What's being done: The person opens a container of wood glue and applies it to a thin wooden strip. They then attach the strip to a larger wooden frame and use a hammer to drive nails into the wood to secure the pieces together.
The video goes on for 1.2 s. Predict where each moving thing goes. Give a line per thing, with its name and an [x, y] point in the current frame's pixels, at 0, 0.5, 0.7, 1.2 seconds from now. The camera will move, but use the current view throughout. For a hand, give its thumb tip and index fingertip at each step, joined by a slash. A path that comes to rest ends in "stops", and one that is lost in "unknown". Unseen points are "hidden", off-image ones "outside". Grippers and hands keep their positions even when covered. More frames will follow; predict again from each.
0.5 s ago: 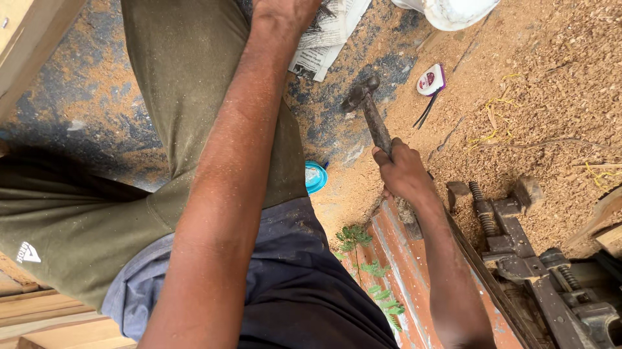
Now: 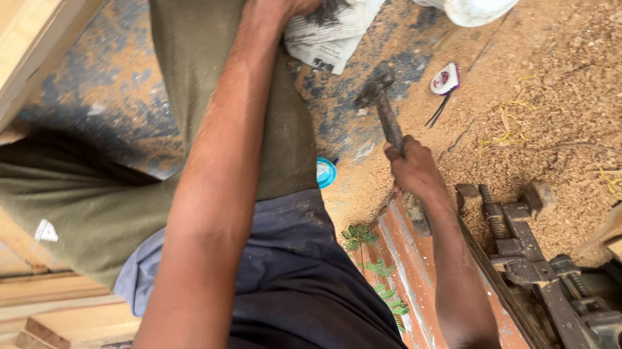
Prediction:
hammer with wooden handle: [391, 129] [389, 136] [385, 135] [380, 161]
right hand: [386, 147]/[389, 158] [382, 149]/[391, 162] [380, 152]/[393, 163] [373, 173]/[392, 173]

